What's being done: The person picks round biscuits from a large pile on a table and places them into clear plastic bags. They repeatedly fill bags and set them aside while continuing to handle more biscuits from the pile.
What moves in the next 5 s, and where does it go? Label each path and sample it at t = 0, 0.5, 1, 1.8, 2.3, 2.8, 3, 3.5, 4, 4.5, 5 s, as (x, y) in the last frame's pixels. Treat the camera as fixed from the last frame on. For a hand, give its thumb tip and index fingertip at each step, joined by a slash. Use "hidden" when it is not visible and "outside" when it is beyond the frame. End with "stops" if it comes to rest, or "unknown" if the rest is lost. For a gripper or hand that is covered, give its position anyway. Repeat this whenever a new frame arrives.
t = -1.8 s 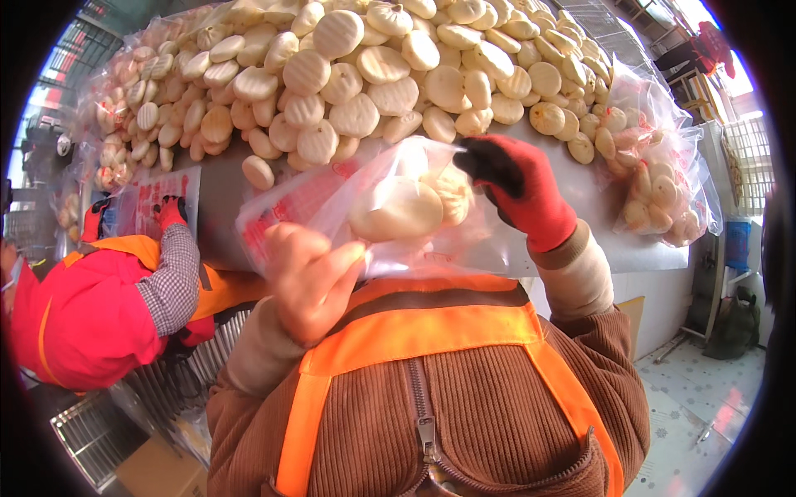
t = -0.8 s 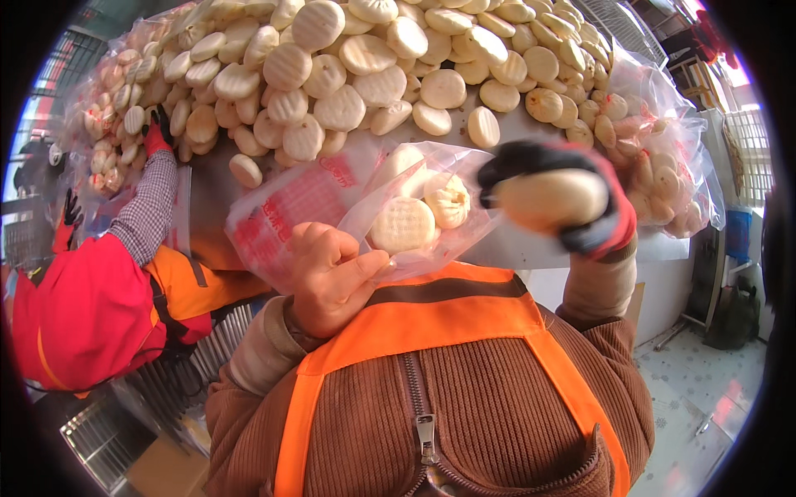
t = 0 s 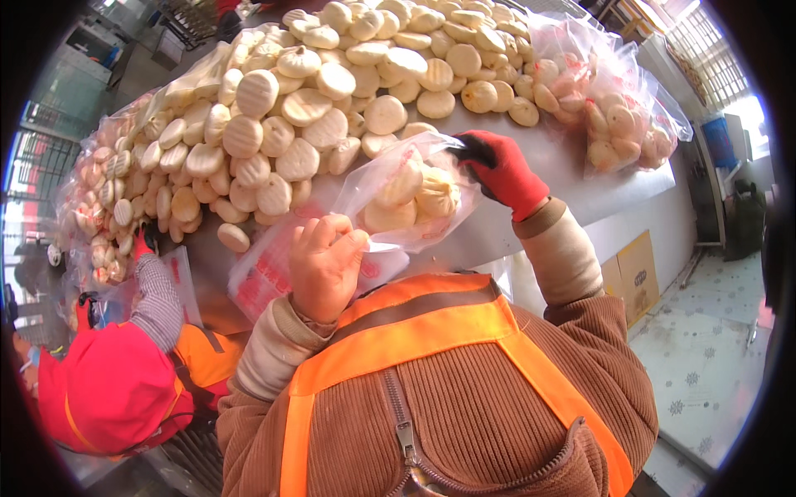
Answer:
clear plastic bag with red print: (408, 195) (409, 186) (415, 171) (517, 189) (602, 197) (687, 53) (657, 59) (640, 79) (640, 69) (648, 64) hidden
left hand: (356, 238)/(358, 230) (381, 248)/(390, 234) (364, 205)/(363, 206) (479, 224)/(480, 224) (506, 182)/(509, 164) (444, 206)/(446, 204) (427, 198)/(429, 197) (419, 201)/(420, 201) (412, 204)/(413, 206) (373, 235)/(374, 236) (359, 247)/(342, 249)
right hand: (460, 152)/(454, 140) (532, 127)/(518, 88) (465, 170)/(473, 149) (524, 238)/(575, 161) (644, 193)/(647, 188) unknown

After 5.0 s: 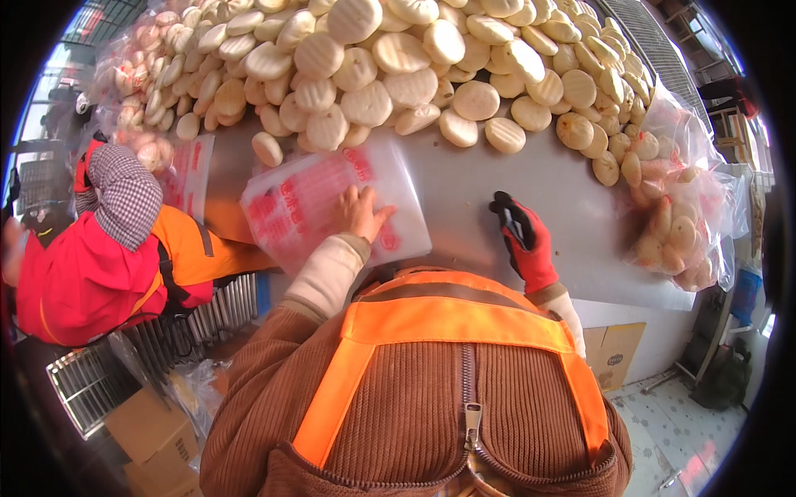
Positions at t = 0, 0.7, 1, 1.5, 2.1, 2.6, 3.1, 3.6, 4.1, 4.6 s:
clear plastic bag with red print: (333, 205) (297, 216) (314, 216) (293, 208) (340, 199) (346, 201) (343, 210) (358, 216) (331, 219) (339, 208)
round ridged biscuit: (504, 134) (504, 134) (504, 134) (494, 130) (393, 229) hidden hidden hidden hidden hidden
round pale biscuit: (458, 129) (458, 129) (458, 129) (458, 129) (458, 129) (455, 127) (408, 208) hidden hidden hidden
round pale biscuit: (475, 101) (475, 101) (475, 101) (475, 101) (475, 101) (475, 101) (475, 101) (457, 137) (389, 234) (412, 246)
left hand: (389, 209)/(372, 203) (323, 216)/(332, 214) (288, 223)/(296, 224) (310, 223)/(305, 236) (362, 211)/(381, 204) (312, 189)/(341, 170) (364, 200)/(391, 197) (315, 184)/(350, 171) (338, 188)/(367, 204) (297, 182)/(331, 211)
right hand: (506, 227)/(508, 202) (357, 229)/(334, 219) (382, 192)/(373, 185) (489, 148)/(503, 115) (385, 228)/(373, 218) (452, 150)/(469, 122) (404, 235)/(393, 209) (445, 150)/(463, 112) (403, 205)/(371, 210) (423, 220)/(408, 174)

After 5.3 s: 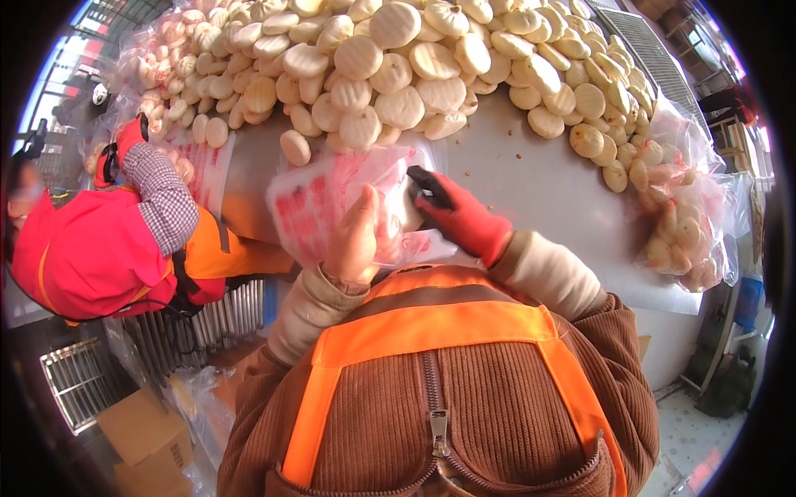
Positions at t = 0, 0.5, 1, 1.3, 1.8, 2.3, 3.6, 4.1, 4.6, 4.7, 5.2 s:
clear plastic bag with red print: (373, 205) (362, 207) (360, 211) (378, 208) (384, 199) (386, 204) (386, 209) (391, 204) (400, 222) (404, 228) (392, 209)
round pale biscuit: (546, 122) (546, 122) (546, 122) (542, 121) (570, 151) (535, 74) hidden hidden hidden hidden hidden
pair of round biscuits: hidden hidden hidden hidden hidden hidden (526, 125) (545, 125) (469, 229) (462, 231) (392, 202)
left hand: (358, 180)/(381, 224) (312, 182)/(359, 167) (272, 213)/(304, 189) (274, 206)/(305, 177) (312, 180)/(347, 157) (289, 197)/(324, 171) (308, 197)/(344, 169) (309, 190)/(345, 163) (358, 200)/(387, 201) (377, 210)/(403, 194) (325, 194)/(354, 173)
right hand: (417, 198)/(404, 175) (412, 209)/(409, 186) (449, 189)/(437, 152) (519, 127)/(550, 109) (599, 154)/(544, 123) (528, 95)/(559, 56) (527, 132)/(521, 63) (533, 128)/(547, 110) (486, 226)/(458, 249) (463, 199)/(445, 236) (437, 209)/(455, 154)

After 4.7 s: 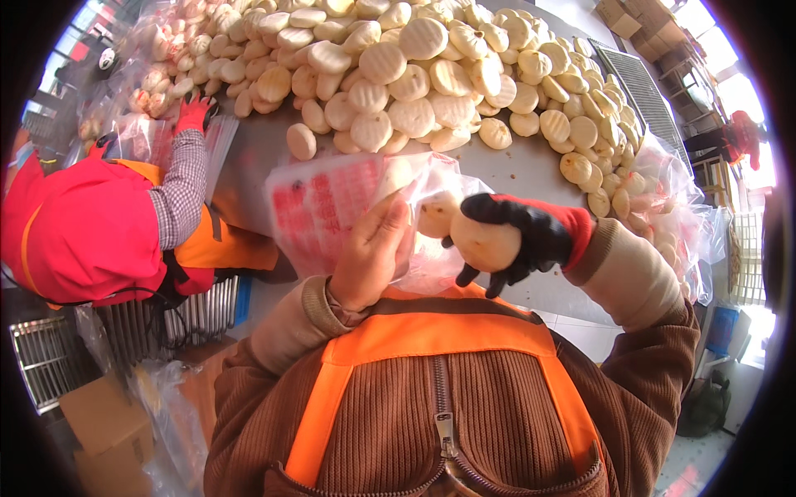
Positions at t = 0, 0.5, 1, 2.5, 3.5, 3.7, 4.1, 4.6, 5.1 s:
clear plastic bag with red print: (420, 221) (403, 206) (432, 198) (455, 194) (478, 205) (493, 213) stops
pair of round biscuits: (470, 231) (403, 200) hidden hidden hidden hidden hidden hidden hidden
left hand: (399, 201)/(421, 190) (343, 182)/(369, 168) (338, 182)/(371, 170) (377, 169)/(403, 158) (419, 176)/(442, 156) (443, 190)/(461, 177) (447, 200)/(458, 182) (435, 187)/(451, 175) (421, 173)/(434, 182)
right hand: (478, 200)/(453, 236) (449, 208)/(477, 158) (494, 186)/(492, 155) (478, 160)/(495, 131) (556, 196)/(563, 160) (567, 205)/(569, 176) (578, 216)/(585, 187) (534, 263)/(550, 206) (563, 253)/(569, 205)

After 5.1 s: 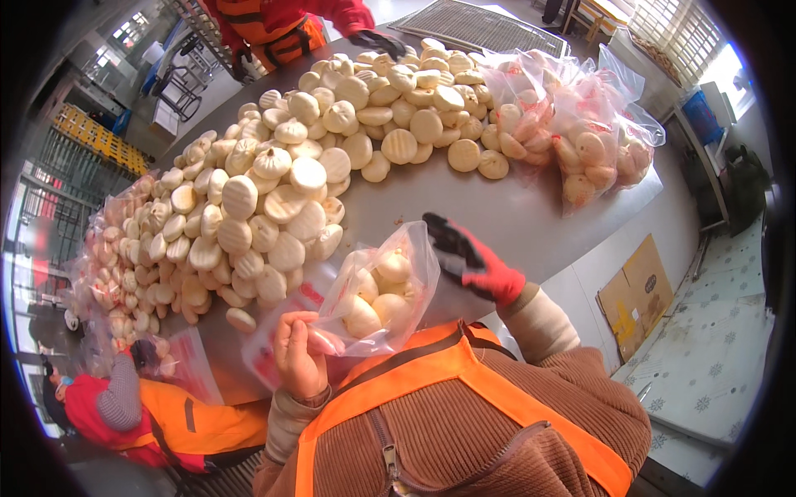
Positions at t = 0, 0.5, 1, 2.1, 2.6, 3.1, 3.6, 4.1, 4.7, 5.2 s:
clear plastic bag with red print: (377, 296) (371, 286) (494, 231) (634, 265) (684, 185) (628, 143) (628, 140) hidden hidden hidden
clear plastic bag with red print: hidden hidden hidden hidden hidden hidden hidden hidden (316, 331) (299, 349)
left hand: (293, 321)/(309, 316) (284, 319)/(302, 316) (307, 320)/(326, 292) (432, 291)/(431, 275) (462, 302)/(477, 251) (450, 312)/(467, 267) (453, 312)/(471, 267) (474, 284)/(492, 255) (358, 315)/(346, 316) (324, 339)/(323, 342)
right hand: (454, 277)/(439, 223) (398, 283)/(388, 257) (552, 235)/(549, 220) (650, 272)/(647, 274) (708, 208)/(707, 207) (652, 141)/(649, 140) (652, 137)/(652, 137) (617, 214)/(619, 201) (471, 288)/(473, 269) (336, 310)/(334, 307)

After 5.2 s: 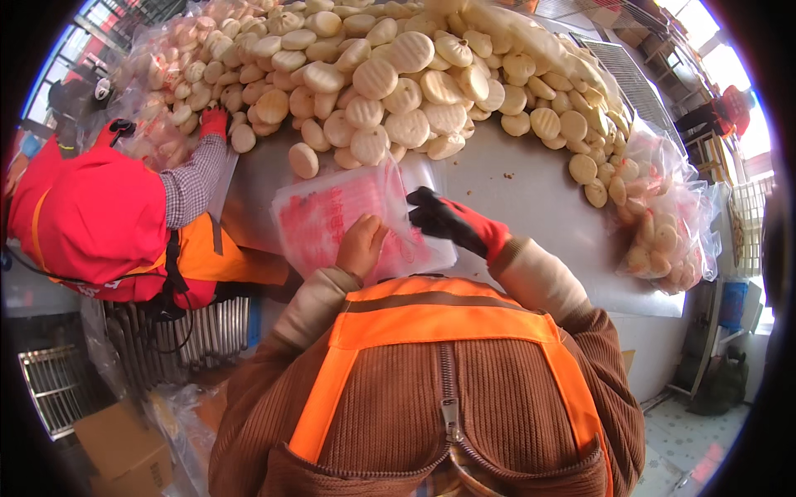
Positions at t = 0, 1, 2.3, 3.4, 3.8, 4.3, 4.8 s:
clear plastic bag with red print: (354, 221) (374, 201) (371, 191) (413, 201) (420, 200) (406, 205) (431, 199)
round pale biscuit: (582, 169) (582, 169) (578, 165) (472, 178) (494, 230) (472, 217) (453, 206)
left hand: (385, 227)/(380, 230) (357, 164)/(337, 160) (335, 208)/(336, 217) (399, 205)/(406, 192) (427, 213)/(432, 194) (427, 208)/(439, 203) (412, 198)/(427, 208)
right hand: (428, 206)/(416, 205) (439, 217)/(425, 208) (561, 165)/(591, 149) (466, 198)/(471, 160) (530, 220)/(481, 201) (457, 257)/(443, 233) (569, 185)/(594, 174)

